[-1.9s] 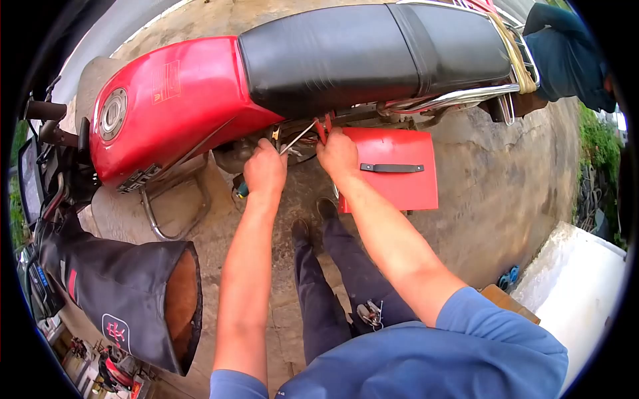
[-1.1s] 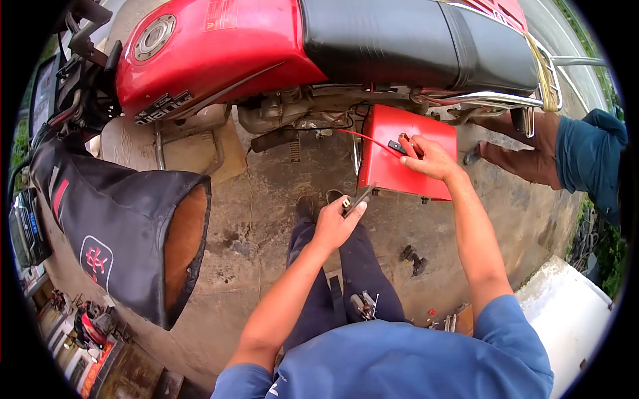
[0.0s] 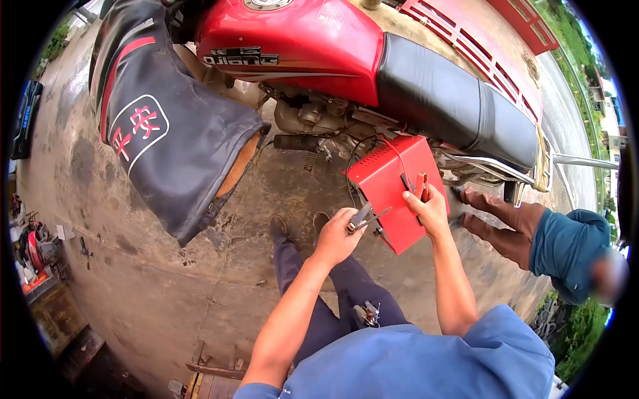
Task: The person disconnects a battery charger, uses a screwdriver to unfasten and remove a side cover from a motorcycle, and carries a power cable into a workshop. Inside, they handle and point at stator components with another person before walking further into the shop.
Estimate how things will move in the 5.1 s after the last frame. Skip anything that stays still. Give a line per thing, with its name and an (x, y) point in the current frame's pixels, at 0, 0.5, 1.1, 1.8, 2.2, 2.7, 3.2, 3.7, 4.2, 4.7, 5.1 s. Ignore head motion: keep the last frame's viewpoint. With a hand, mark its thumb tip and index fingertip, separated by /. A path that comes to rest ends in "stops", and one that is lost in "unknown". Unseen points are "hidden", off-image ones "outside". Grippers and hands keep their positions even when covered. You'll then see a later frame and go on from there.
red battery charger: (397, 194) (390, 247) (198, 347) outside outside (169, 384) (199, 388) (208, 378) (214, 377) stops
red charger clamp: (420, 187) (401, 255) (180, 390) hidden outside outside outside (208, 394) (212, 394) (214, 394) hidden
black charger clamp: (358, 217) (296, 268) (142, 378) outside outside outside outside outside (222, 395) (218, 394) hidden
green-handled screwdriver: (366, 221) (295, 272) (158, 383) outside outside outside outside outside (222, 394) (220, 393) (217, 384)
left hand: (363, 227)/(360, 213) (309, 271)/(305, 260) (142, 375)/(152, 375) outside outside outside outside outside (221, 393)/(221, 395) (219, 392)/(218, 394) (218, 384)/(211, 384)
right hand: (407, 194)/(417, 197) (388, 273)/(401, 265) outside/(187, 388) unknown

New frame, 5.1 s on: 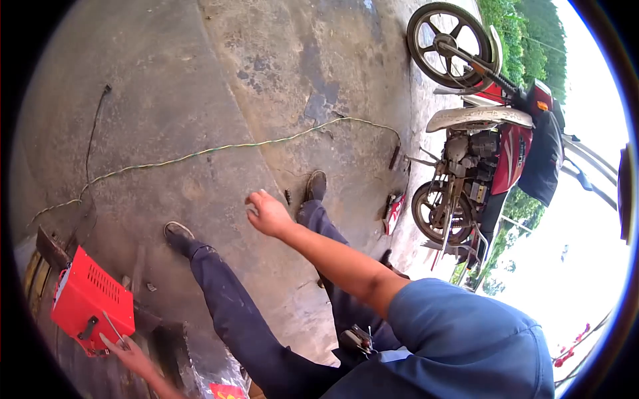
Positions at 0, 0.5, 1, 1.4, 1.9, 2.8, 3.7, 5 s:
green-handled screwdriver: (120, 337) (199, 260) (278, 256) (237, 310) (360, 286) (424, 263) (387, 225) (464, 251)
green-yellow extension cord with power strip: (245, 146) (262, 144) (236, 155) (310, 137) (353, 181) hidden hidden hidden
red side cover with silver stripes: (393, 212) (393, 212) (393, 212) (393, 212) (393, 212) (393, 212) (392, 216) (473, 240)
left hand: (123, 338)/(101, 333) (207, 254)/(187, 245) (285, 251)/(276, 242) (242, 289)/(231, 274) (365, 235)/(339, 242) (447, 229)/(441, 230) (424, 214)/(421, 211) (483, 228)/(481, 220)
right hand: (250, 212)/(250, 201) (300, 141)/(295, 136) (360, 134)/(364, 134) (288, 205)/(295, 196) (319, 306)/(299, 290) (426, 263)/(423, 264) (392, 223)/(390, 218) (466, 254)/(468, 249)

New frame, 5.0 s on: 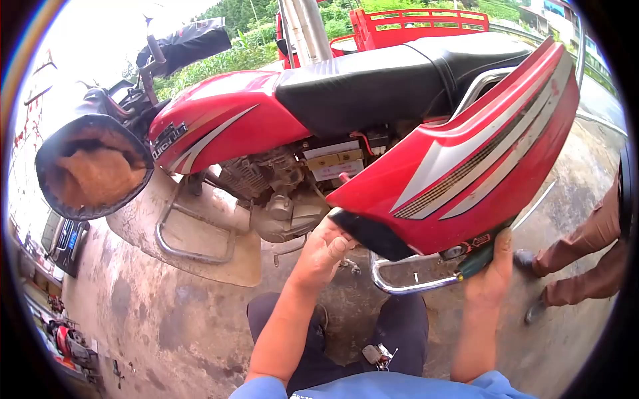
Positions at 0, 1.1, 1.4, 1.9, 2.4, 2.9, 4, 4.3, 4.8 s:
green-handled screwdriver: (494, 244) (413, 186) (412, 185) (411, 180) (409, 181) (409, 182) (405, 182) (380, 195) (383, 190)
red side cover with silver stripes: (469, 170) (342, 182) (342, 174) (345, 166) (346, 166) (344, 170) (347, 163) stops
left hand: (343, 242)/(356, 201) (267, 197)/(268, 193) (272, 185)/(269, 183) (282, 179)/(269, 169) (284, 181)/(271, 171) (284, 180)/(268, 176) (282, 171)/(267, 166) (280, 174)/(265, 178) (248, 161)/(247, 172)
right hand: (508, 236)/(496, 211) (403, 166)/(395, 168) (405, 160)/(399, 164) (402, 159)/(396, 164) (402, 158)/(394, 167) (401, 159)/(394, 165) (396, 158)/(389, 166) (365, 177)/(366, 182) (365, 176)/(367, 183)

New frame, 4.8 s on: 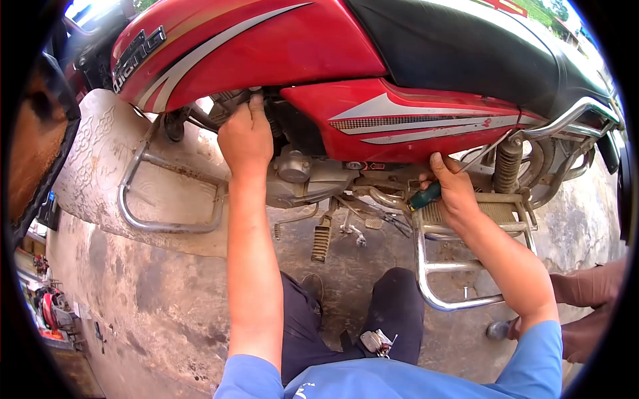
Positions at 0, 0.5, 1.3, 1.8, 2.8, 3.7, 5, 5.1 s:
green-handled screwdriver: (451, 177) (447, 177) (430, 193) hidden hidden (421, 198) (448, 178) (447, 177)
red side cover with silver stripes: (399, 122) (375, 116) (377, 109) (371, 102) (373, 98) (378, 108) (403, 121) (405, 122)
left hand: (262, 97)/(257, 113) (316, 136)/(286, 128) (298, 136)/(286, 134) (299, 125)/(288, 124) (291, 126)/(285, 135) (297, 110)/(295, 108) (355, 156)/(353, 161) (360, 154)/(359, 161)
right hand: (436, 153)/(429, 159) (436, 153)/(431, 153) (438, 159)/(431, 166) (432, 156)/(424, 163) (439, 175)/(426, 181) (440, 159)/(431, 164) (433, 153)/(426, 162) (434, 152)/(424, 161)

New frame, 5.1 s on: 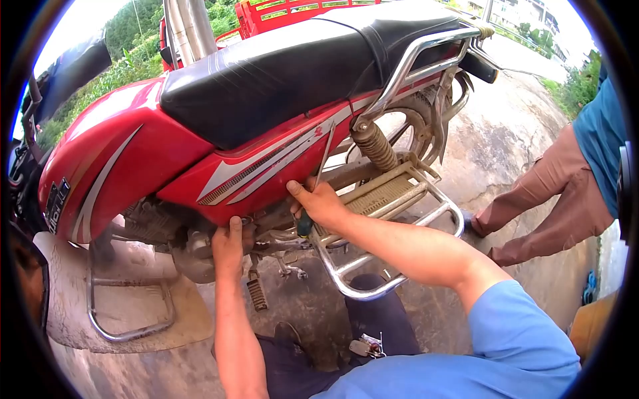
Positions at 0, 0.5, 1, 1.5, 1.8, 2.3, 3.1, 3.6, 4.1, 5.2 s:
green-handled screwdriver: (313, 193) (310, 199) (304, 231) (279, 305) (278, 282) (276, 274) (260, 279) (263, 279) (263, 279) (261, 273)
left hand: (234, 214)/(242, 217) (241, 213)/(244, 219) (237, 214)/(240, 230) (225, 213)/(240, 220) stops
right hand: (289, 182)/(291, 190) (290, 182)/(286, 198) (294, 186)/(275, 220) (284, 323)/(281, 305) (288, 306)/(287, 285) (288, 286)/(280, 287) (267, 289)/(259, 283) (269, 290)/(260, 280) (272, 286)/(260, 280) (272, 273)/(254, 275)

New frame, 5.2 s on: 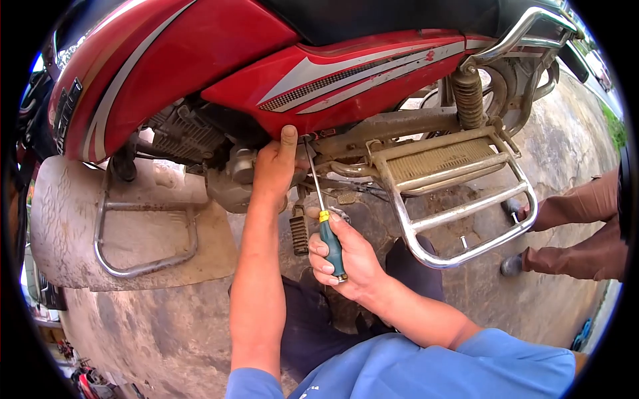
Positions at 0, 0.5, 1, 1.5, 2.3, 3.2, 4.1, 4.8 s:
green-handled screwdriver: (323, 212) (321, 213) (319, 214) (323, 211) (318, 210) (431, 283) (455, 58) (531, 277)
chrome folding side rack: (454, 197) (454, 197) (454, 197) (454, 197) (454, 197) (454, 197) (450, 107) (478, 93)
left hand: (289, 127)/(300, 145) (291, 126)/(298, 153) (290, 125)/(299, 144) (288, 123)/(302, 142) (289, 125)/(305, 143) (280, 143)/(280, 167) (402, 203)/(384, 211) outside
right hand: (337, 215)/(312, 213) (322, 222)/(310, 216) (328, 216)/(308, 220) (334, 207)/(315, 220) (314, 215)/(313, 228) (408, 295)/(413, 285) (426, 62)/(432, 44) (536, 306)/(530, 284)

